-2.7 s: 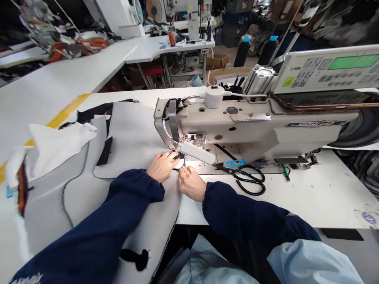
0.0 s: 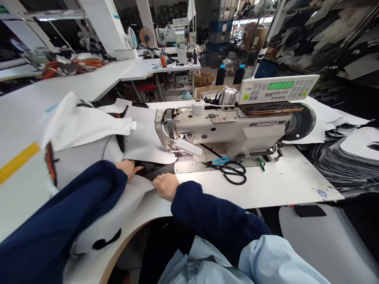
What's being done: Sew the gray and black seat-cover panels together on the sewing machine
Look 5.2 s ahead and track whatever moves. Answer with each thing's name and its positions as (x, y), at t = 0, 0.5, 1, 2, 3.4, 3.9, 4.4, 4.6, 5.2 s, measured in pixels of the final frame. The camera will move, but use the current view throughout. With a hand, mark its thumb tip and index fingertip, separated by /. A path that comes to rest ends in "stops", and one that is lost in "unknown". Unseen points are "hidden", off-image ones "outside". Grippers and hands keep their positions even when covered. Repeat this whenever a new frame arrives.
gray and black seat cover: (115, 162) (124, 174) (129, 175) (120, 164) (119, 162) (124, 170) (131, 159) (131, 161) (130, 170)
left hand: (143, 165)/(137, 163) (136, 161)/(141, 153) (138, 154)/(147, 150) (168, 163)/(171, 164) (157, 169)/(164, 167) (158, 176)/(163, 173) unknown
right hand: (158, 187)/(158, 187) (166, 202)/(163, 180) (164, 194)/(161, 179) (174, 185)/(171, 175) (172, 189)/(169, 180) (175, 189)/(170, 182) (169, 189)/(163, 185) (175, 187)/(169, 182) (175, 185)/(169, 178)

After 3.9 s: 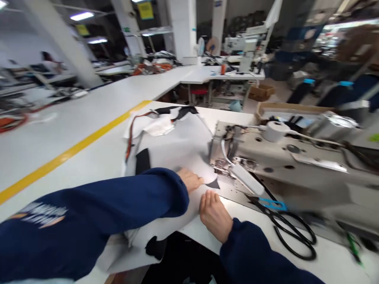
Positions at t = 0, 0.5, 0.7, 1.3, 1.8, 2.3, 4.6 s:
gray and black seat cover: (166, 166) (174, 157) (174, 159) (170, 167) (165, 157) (163, 155) hidden
right hand: (205, 207)/(202, 196) (199, 203)/(193, 194) (205, 205)/(200, 195) (205, 201)/(201, 190) (199, 202)/(201, 191) (197, 201)/(200, 191) unknown

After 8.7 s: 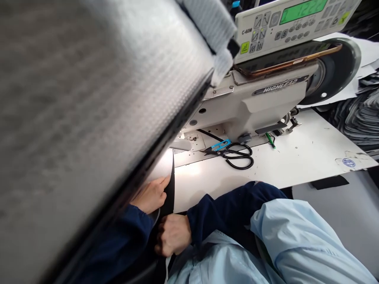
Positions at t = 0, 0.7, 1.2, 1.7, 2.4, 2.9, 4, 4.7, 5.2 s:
gray and black seat cover: (95, 126) (92, 126) (83, 130) (73, 126) (83, 153) (76, 158) (77, 141) (59, 155) (50, 163)
left hand: (159, 192)/(171, 179) (163, 190)/(173, 181) (165, 174)/(174, 169) (165, 159)/(168, 163) (159, 186)/(171, 173) (160, 182)/(171, 180) unknown

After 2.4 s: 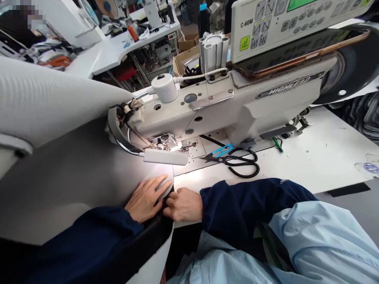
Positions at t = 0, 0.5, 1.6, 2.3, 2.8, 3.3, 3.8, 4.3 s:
gray and black seat cover: (74, 170) (67, 175) (70, 156) (47, 175) (39, 184) (69, 168) (72, 170) (71, 166)
right hand: (168, 210)/(171, 211) (179, 213)/(177, 211) (177, 174)/(176, 177) unknown

